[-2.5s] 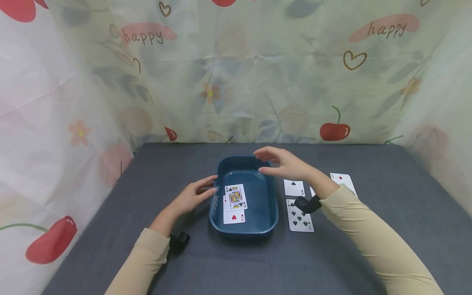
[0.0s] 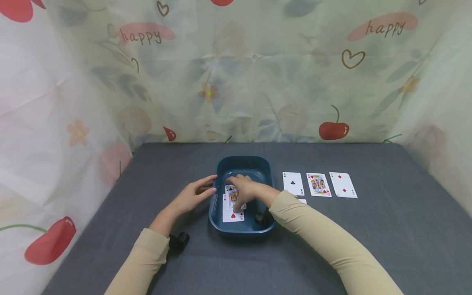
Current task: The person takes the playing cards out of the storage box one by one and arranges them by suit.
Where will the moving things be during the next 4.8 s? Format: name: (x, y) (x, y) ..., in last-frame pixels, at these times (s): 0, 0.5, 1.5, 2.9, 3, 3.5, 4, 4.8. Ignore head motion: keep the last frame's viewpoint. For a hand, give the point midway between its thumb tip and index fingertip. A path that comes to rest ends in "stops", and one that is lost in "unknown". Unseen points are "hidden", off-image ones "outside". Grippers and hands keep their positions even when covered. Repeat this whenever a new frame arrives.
king of clubs playing card: (235, 197) (234, 198) (235, 200) (249, 184) (254, 182) (269, 178) (286, 172) (293, 179)
right hand: (229, 193) (228, 194) (230, 194) (247, 169) (251, 167) (268, 163) (283, 158) (288, 166)

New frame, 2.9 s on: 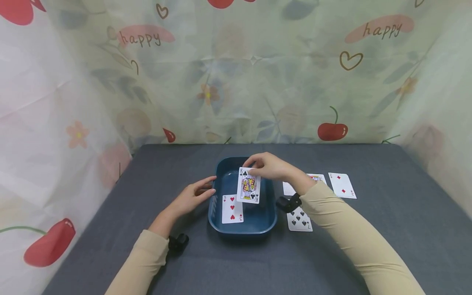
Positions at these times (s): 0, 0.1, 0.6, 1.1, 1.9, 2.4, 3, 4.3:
king of clubs playing card: (249, 185) (253, 183) (268, 179) (285, 173) (292, 180) stops
right hand: (247, 170) (250, 168) (267, 164) (282, 159) (287, 167) (287, 169) (282, 158) (228, 177)

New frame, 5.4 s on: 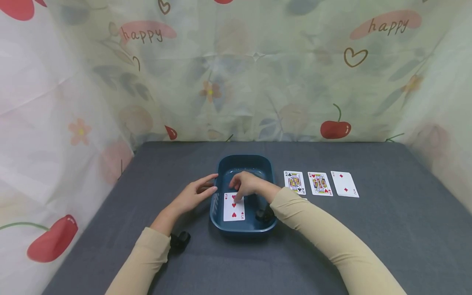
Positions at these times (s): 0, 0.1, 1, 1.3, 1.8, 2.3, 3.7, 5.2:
three of hearts playing card: (234, 206) (234, 206) (233, 208) (233, 208) (232, 215) (233, 216) (232, 207) (275, 178)
right hand: (232, 192) (233, 193) (234, 194) (232, 195) (231, 200) (230, 203) (229, 193) (272, 164)

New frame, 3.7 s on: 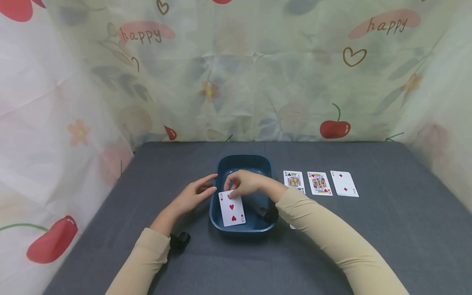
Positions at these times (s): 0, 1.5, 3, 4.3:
three of hearts playing card: (232, 207) (274, 178) (320, 180) (320, 186)
right hand: (228, 193) (271, 164) (314, 166) (313, 170)

